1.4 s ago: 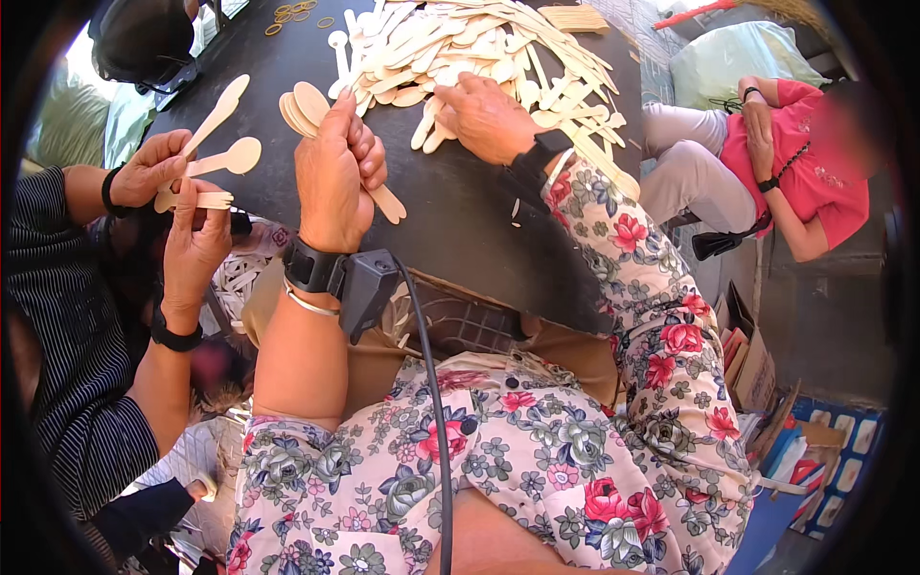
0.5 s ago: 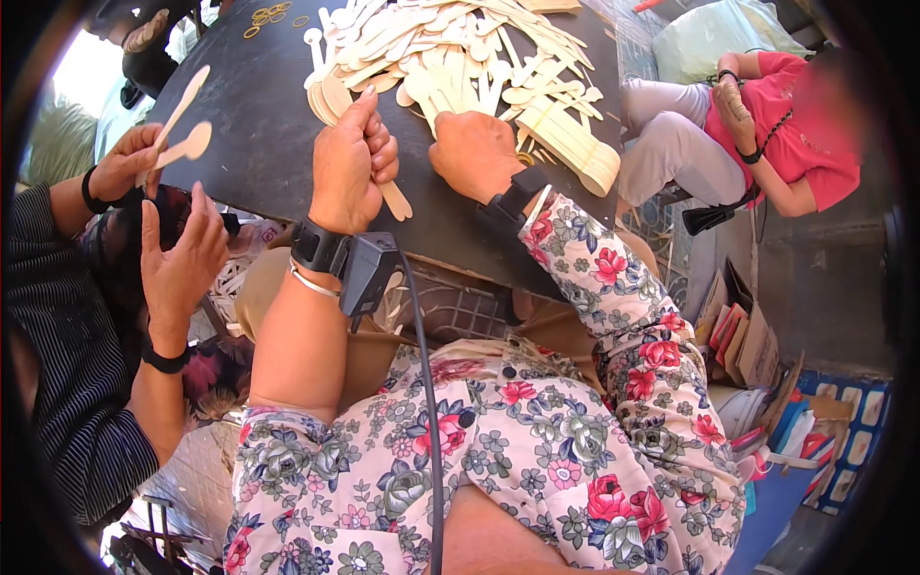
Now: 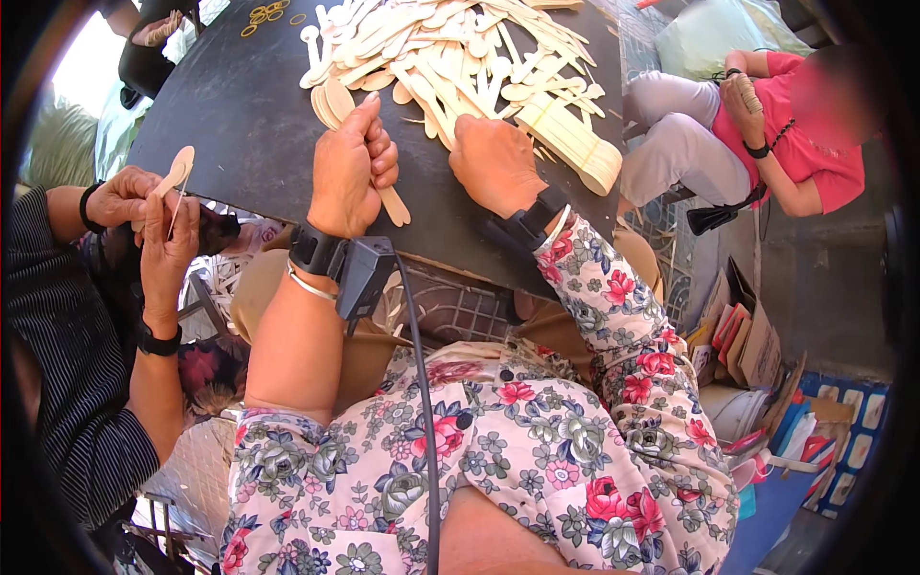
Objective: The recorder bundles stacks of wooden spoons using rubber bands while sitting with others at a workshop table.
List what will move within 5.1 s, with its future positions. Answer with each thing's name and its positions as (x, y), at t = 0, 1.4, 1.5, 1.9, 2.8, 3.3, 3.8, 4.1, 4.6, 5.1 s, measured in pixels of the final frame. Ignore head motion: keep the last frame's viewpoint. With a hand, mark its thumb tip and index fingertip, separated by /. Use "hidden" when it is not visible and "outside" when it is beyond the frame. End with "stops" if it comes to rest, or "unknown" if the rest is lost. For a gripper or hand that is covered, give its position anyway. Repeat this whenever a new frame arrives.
stack of wooden spoons: (358, 148) (351, 161) (349, 163) (355, 157) (401, 109) (393, 91) (384, 136) (349, 152) (381, 141) (362, 141)
wooden spoon: hidden hidden hidden hidden hidden hidden hidden (439, 146) (442, 112) (397, 147)
left hand: (372, 99)/(367, 135) (358, 109)/(358, 147) (361, 110)/(359, 148) (370, 108)/(368, 146) (412, 103)/(423, 117) (408, 95)/(420, 108) (392, 105)/(401, 136) (370, 111)/(363, 147) (432, 132)/(422, 136) (400, 125)/(405, 122)
right hand: (462, 149)/(472, 148) (445, 149)/(465, 135) (447, 145)/(464, 134) (447, 142)/(460, 131) (471, 108)/(477, 95) (480, 92)/(483, 83) (458, 115)/(464, 113) (453, 121)/(455, 114) (446, 125)/(436, 119) (452, 150)/(441, 135)

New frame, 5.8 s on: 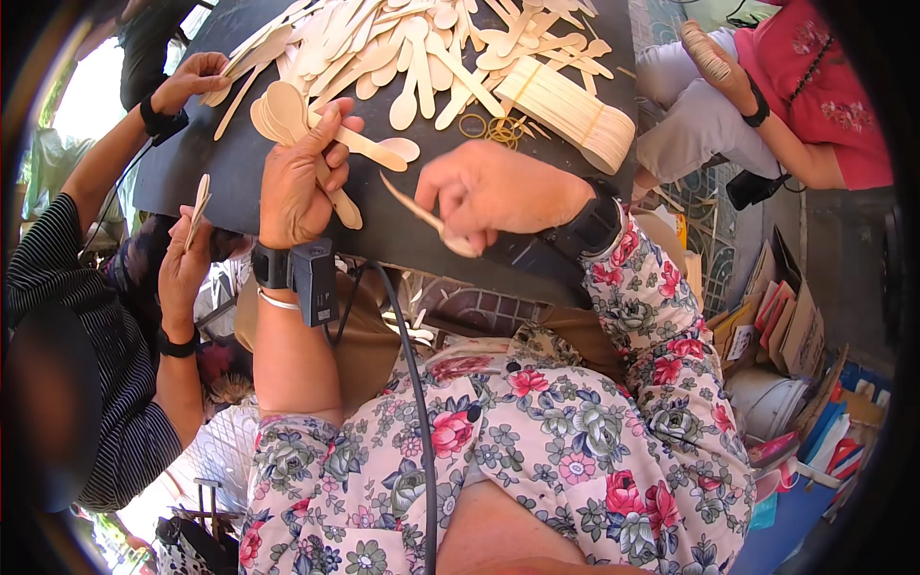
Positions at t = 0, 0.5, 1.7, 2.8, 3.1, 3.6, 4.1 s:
stack of wooden spoons: (309, 152) (349, 152) (366, 133) (286, 138) (297, 148) (345, 153) (363, 153)
wooden spoon: (348, 138) (379, 136) hidden hidden hidden hidden hidden
wooden spoon: hidden hidden hidden hidden (426, 59) (427, 86) (402, 146)
left hand: (333, 109)/(353, 110) (371, 109)/(390, 113) (381, 151)/(366, 137) (311, 94)/(321, 139) (305, 92)/(319, 137) (360, 96)/(375, 121) (366, 101)/(376, 121)
right hand: (445, 223)/(437, 212) (418, 172)/(440, 175) (417, 143)/(423, 132) (453, 90)/(450, 66) (429, 111)/(429, 85) (465, 105)/(456, 103) (466, 126)/(477, 119)

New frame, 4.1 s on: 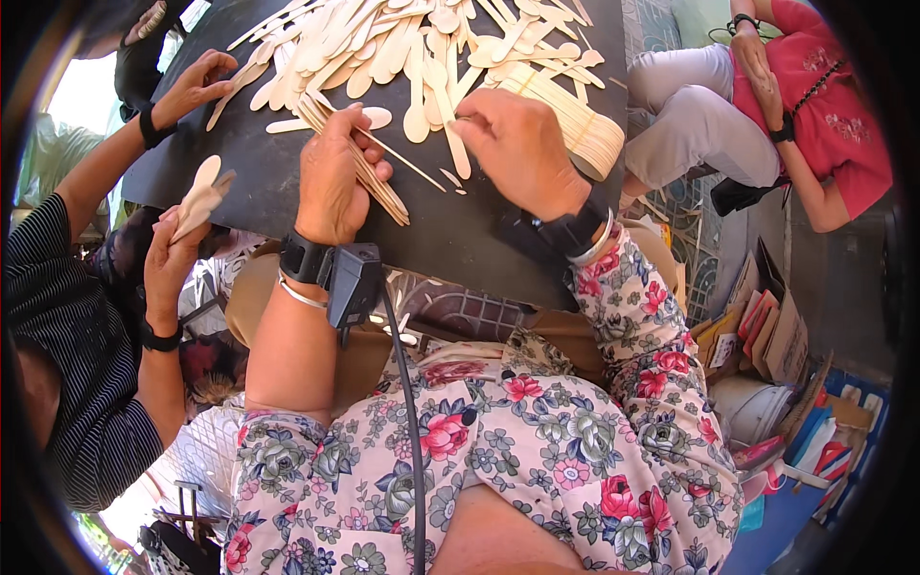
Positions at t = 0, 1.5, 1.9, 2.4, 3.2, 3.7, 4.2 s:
stack of wooden spoons: (352, 157) (295, 142) (309, 121) (353, 122) (348, 138) (343, 135) (413, 138)
wooden spoon: (329, 122) (344, 118) (369, 100) (413, 139) hidden hidden hidden
wooden spoon: hidden hidden hidden hidden hidden (446, 106) (448, 138)
left hand: (358, 107)/(367, 126) (310, 101)/(319, 119) (339, 97)/(343, 109) (397, 121)/(378, 116) (367, 93)/(369, 115) (368, 100)/(368, 117) (422, 142)/(416, 121)
right hand: (453, 133)/(464, 127) (397, 121)/(405, 116) (406, 119)/(411, 118) (471, 112)/(461, 107) (430, 109)/(455, 104) (469, 131)/(479, 122) (460, 145)/(457, 141)

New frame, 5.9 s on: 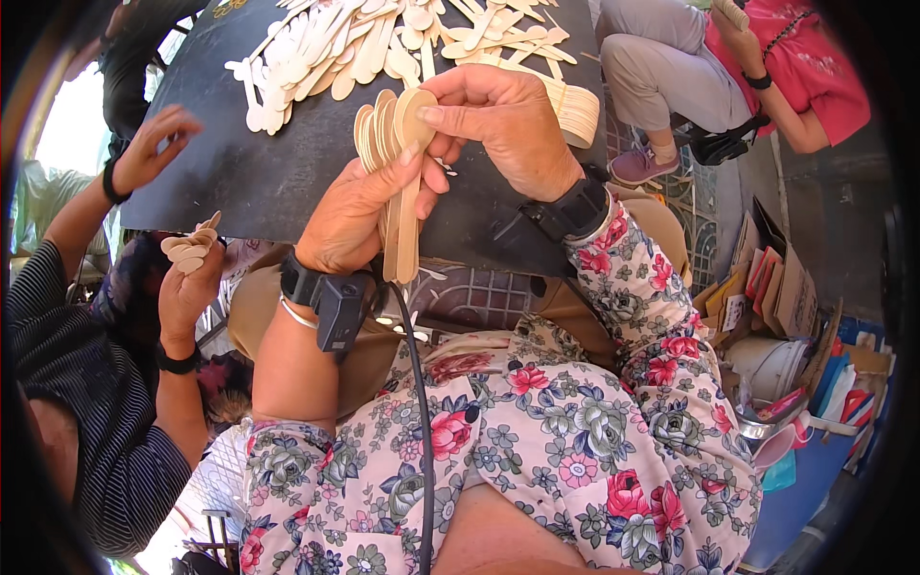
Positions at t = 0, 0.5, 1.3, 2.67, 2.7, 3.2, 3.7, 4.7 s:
wooden spoon: (410, 184) (418, 185) (420, 182) (426, 185) (424, 182) (413, 178) (431, 176) (417, 193)
left hand: (414, 156)/(440, 173) (415, 148)/(438, 145) (429, 145)/(442, 129) (406, 122)/(428, 144) (406, 122)/(429, 144) (411, 120)/(426, 123) (419, 141)/(415, 149) (415, 149)/(431, 158)
right hand: (432, 115)/(422, 104) (431, 121)/(422, 107) (445, 115)/(437, 96) (446, 102)/(435, 99) (447, 100)/(435, 97) (447, 100)/(431, 89) (446, 104)/(437, 91) (444, 109)/(440, 99)

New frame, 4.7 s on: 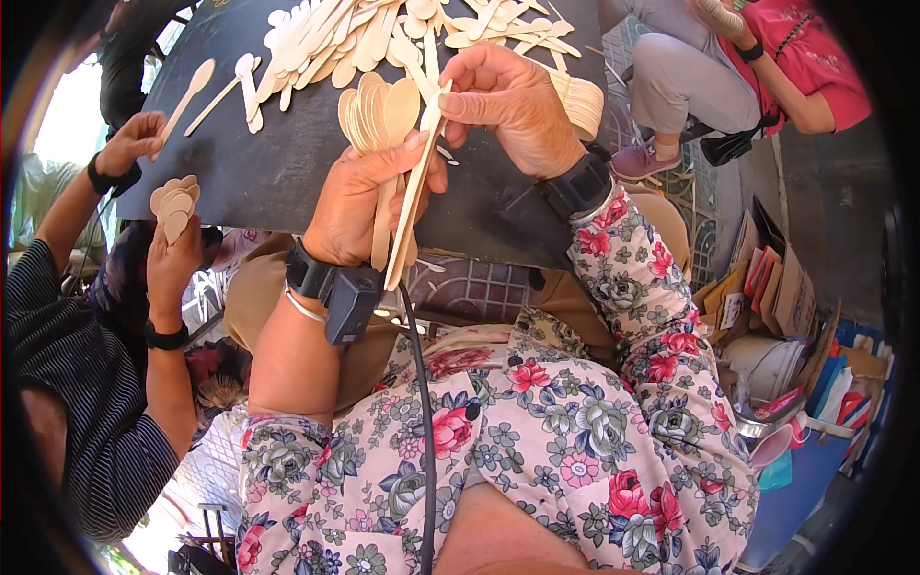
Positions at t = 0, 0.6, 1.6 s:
wooden spoon: (418, 184) (433, 167) (430, 165)
right hand: (447, 98)/(443, 88) (435, 102)/(442, 107) (454, 88)/(434, 75)

